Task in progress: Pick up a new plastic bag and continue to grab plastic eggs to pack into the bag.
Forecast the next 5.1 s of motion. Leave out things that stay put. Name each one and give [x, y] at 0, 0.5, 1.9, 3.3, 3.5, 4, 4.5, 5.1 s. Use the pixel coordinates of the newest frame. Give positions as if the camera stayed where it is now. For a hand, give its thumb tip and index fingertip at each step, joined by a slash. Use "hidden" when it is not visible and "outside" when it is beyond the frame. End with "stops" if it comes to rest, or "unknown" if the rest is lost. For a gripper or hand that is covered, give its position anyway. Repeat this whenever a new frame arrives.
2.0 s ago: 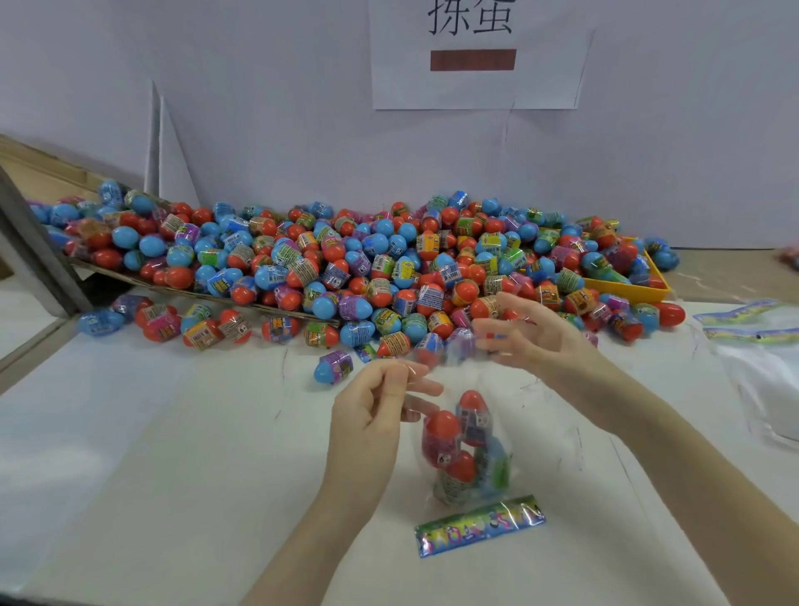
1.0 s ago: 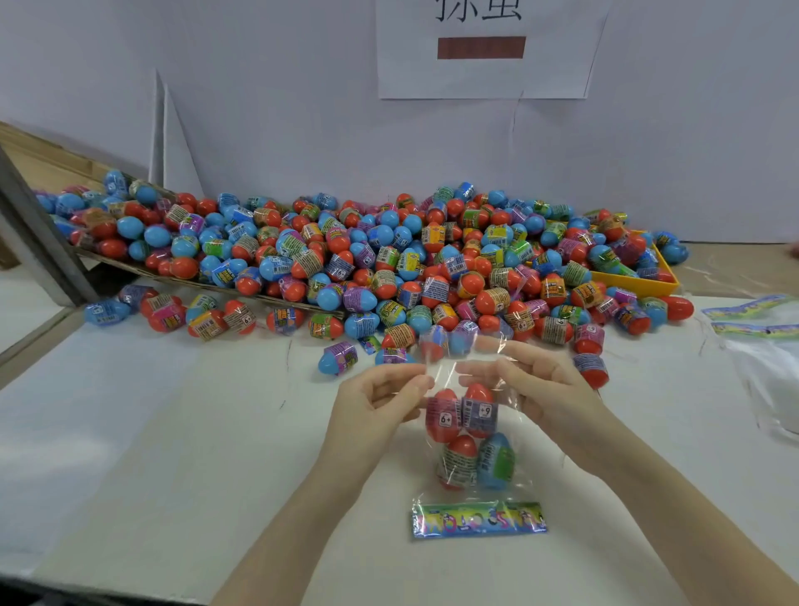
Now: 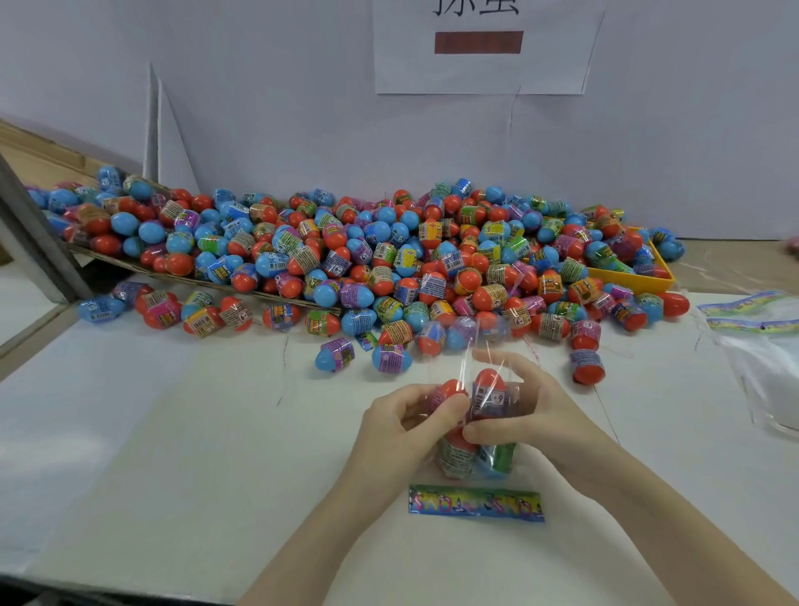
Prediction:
clear bag of three red eggs and one blue egg: [474, 431] [470, 439] [459, 469] [473, 480] [473, 472] [467, 461] [469, 458] [460, 450]
left hand: [469, 399]/[470, 391] [449, 375]/[462, 369] [403, 418]/[413, 408] [471, 444]/[450, 392] [457, 453]/[467, 430] [445, 440]/[452, 425] [435, 431]/[452, 418] [427, 429]/[443, 411]
right hand: [459, 437]/[461, 358] [499, 379]/[478, 363] [505, 412]/[492, 421] [452, 451]/[450, 386] [468, 452]/[455, 379] [508, 426]/[469, 377] [487, 409]/[462, 433] [507, 404]/[491, 406]

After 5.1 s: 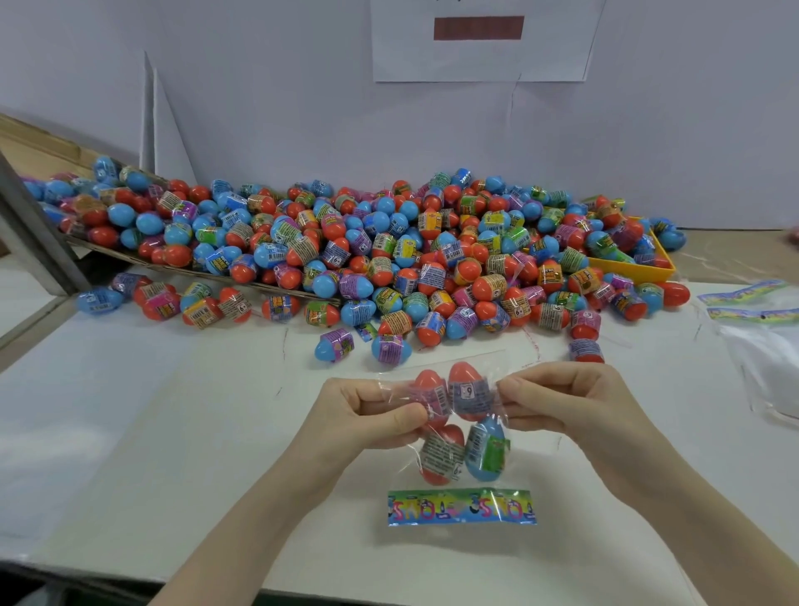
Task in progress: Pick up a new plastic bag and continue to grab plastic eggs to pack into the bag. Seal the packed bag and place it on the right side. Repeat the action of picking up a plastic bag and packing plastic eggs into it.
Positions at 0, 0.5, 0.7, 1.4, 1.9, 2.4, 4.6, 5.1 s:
clear bag of three red eggs and one blue egg: [459, 437] [461, 443] [463, 437] [644, 251] outside stops
clear plastic bag with colorful header: [765, 362] [765, 362] [765, 362] [765, 362] [765, 362] outside hidden [537, 404]
left hand: [426, 417]/[442, 400] [421, 412]/[444, 410] [413, 406]/[442, 415] [344, 349]/[365, 357] [368, 332]/[335, 299] [348, 352]/[340, 321] unknown
right hand: [506, 392]/[490, 394] [491, 395]/[482, 398] [507, 374]/[483, 376] [613, 295]/[575, 311] [541, 327]/[566, 291] [742, 378]/[782, 414] unknown

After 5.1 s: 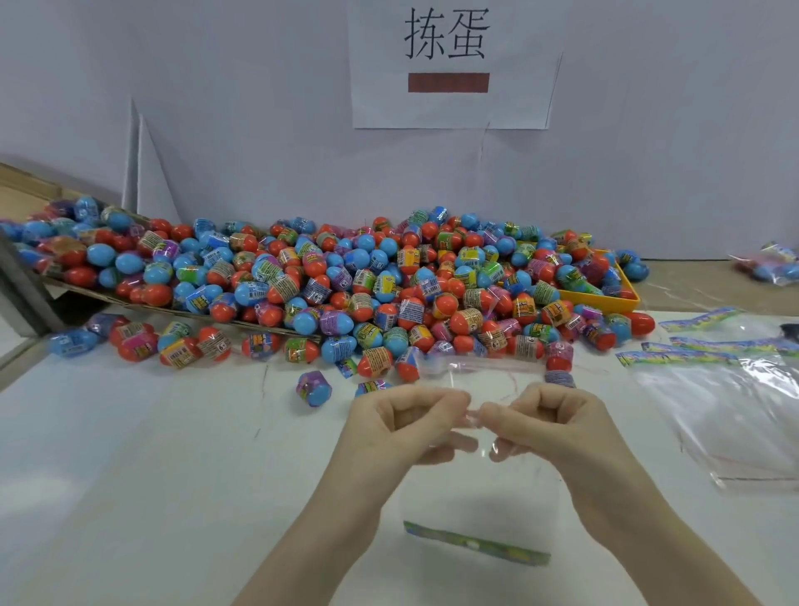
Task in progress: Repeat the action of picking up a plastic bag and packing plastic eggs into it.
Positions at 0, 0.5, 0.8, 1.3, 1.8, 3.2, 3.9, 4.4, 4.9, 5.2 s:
clear plastic bag with colorful header: [484, 460] [386, 499] [301, 473] [291, 437] [392, 439] hidden hidden [455, 448] [379, 370] [384, 393]
blue egg with purple wrapper: [372, 389] [372, 389] [369, 393] [428, 394] [439, 365] [497, 345] [531, 292] [601, 262] [522, 347] [498, 395]
left hand: [469, 399]/[482, 403] [399, 466]/[361, 460] [363, 460]/[319, 421] [420, 409]/[388, 368] [450, 434]/[432, 359] [446, 373]/[422, 330] [471, 344]/[442, 335] [496, 411]/[460, 411] [457, 388]/[443, 418] [452, 408]/[439, 447]
right hand: [486, 433]/[494, 439] [410, 370]/[400, 366] [367, 407]/[360, 369] [439, 415]/[405, 374] [429, 390]/[416, 346] [529, 358]/[476, 326] [542, 311]/[536, 292] [608, 265]/[609, 254] [503, 345]/[479, 349] [568, 458]/[474, 396]

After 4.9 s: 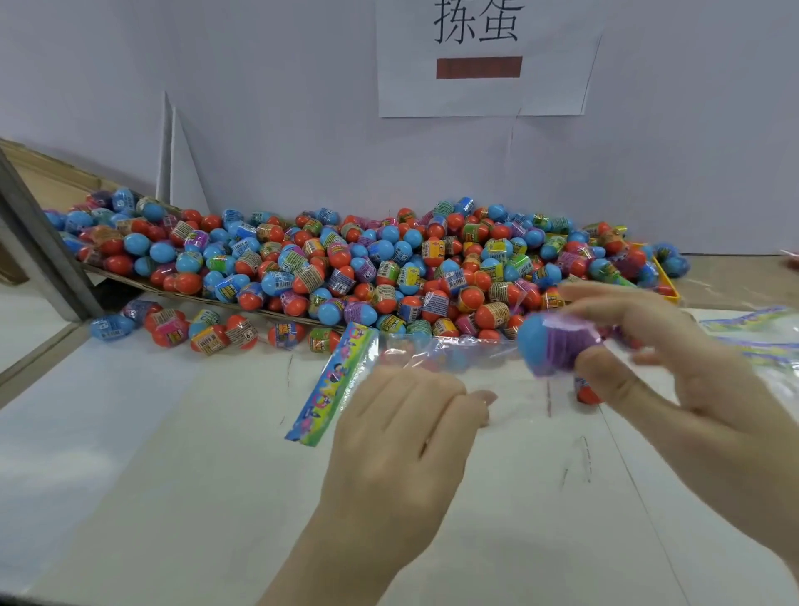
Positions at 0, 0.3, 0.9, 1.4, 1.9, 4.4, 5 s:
clear plastic bag with colorful header: [418, 362] [423, 386] hidden hidden hidden [486, 468] [480, 474]
blue egg with purple wrapper: [558, 342] [533, 392] hidden hidden hidden [527, 426] [524, 370]
left hand: [485, 383]/[471, 413] [480, 403]/[466, 443] unknown
right hand: [536, 340]/[510, 344] [611, 462]/[504, 392] unknown

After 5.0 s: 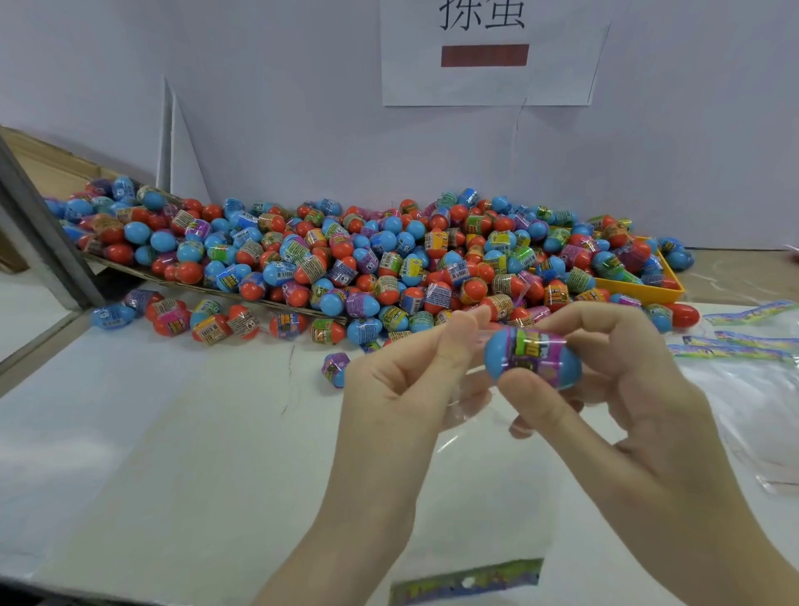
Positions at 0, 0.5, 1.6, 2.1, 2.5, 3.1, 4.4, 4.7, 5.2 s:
clear plastic bag with colorful header: [487, 462] [503, 466] [503, 443] [496, 456] [487, 442] [335, 477] [456, 424] [469, 426] [480, 453]
blue egg with purple wrapper: [532, 359] [524, 369] [497, 409] [469, 441] [450, 453] [312, 526] [422, 458] [439, 452] [439, 443]
blue egg with purple wrapper: [336, 369] [336, 369] [336, 369] [336, 369] [336, 369] [341, 369] [468, 363] [486, 399] [472, 417]
left hand: [487, 320]/[526, 309] [527, 320]/[534, 303] [508, 427]/[511, 358] [523, 468]/[497, 402] [496, 472]/[486, 436] [366, 552]/[348, 495] [470, 475]/[444, 413] [512, 492]/[464, 413] [486, 460]/[484, 419]
right hand: [468, 382]/[510, 351] [429, 405]/[460, 354] [480, 471]/[464, 387] [481, 442]/[485, 381] [476, 392]/[471, 336] [330, 356]/[338, 335] [459, 405]/[467, 364] [457, 414]/[456, 382] [491, 426]/[454, 396]

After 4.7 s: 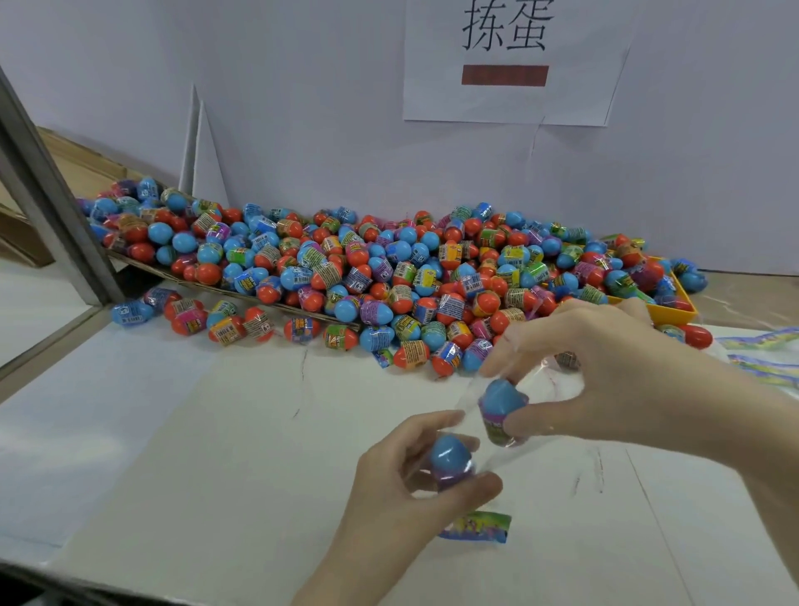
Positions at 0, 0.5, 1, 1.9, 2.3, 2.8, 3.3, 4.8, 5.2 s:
clear plastic bag with colorful header: [484, 437] [496, 464] [502, 465] [457, 448] [463, 449] [489, 435] [493, 435] [466, 450] [473, 448]
blue egg with purple wrapper: [452, 462] [454, 452] [472, 468] [435, 463] [438, 466] [461, 463] [463, 464] [425, 478] [436, 471]
blue egg with purple wrapper: [503, 411] [491, 428] [525, 468] [478, 464] [482, 468] [500, 460] [502, 460] [475, 481] [485, 479]
red egg with orange wrapper: [507, 320] [507, 320] [507, 320] [505, 320] [546, 287] [519, 333] [494, 387] [437, 439] [449, 434]
red egg with blue wrapper: hidden hidden hidden hidden [513, 350] hidden hidden [521, 358] [513, 323]
left hand: [525, 506]/[477, 424] [501, 472]/[498, 431] [512, 515]/[500, 443] [472, 511]/[455, 439] [474, 502]/[456, 431] [504, 489]/[471, 418] [507, 488]/[478, 421] [472, 471]/[466, 441] [476, 455]/[465, 408]
right hand: [474, 425]/[474, 393] [511, 437]/[472, 406] [507, 442]/[507, 438] [476, 315]/[495, 287] [546, 249]/[546, 251] [513, 326]/[511, 289] [506, 384]/[484, 350] [505, 350]/[503, 322] [503, 325]/[504, 285]

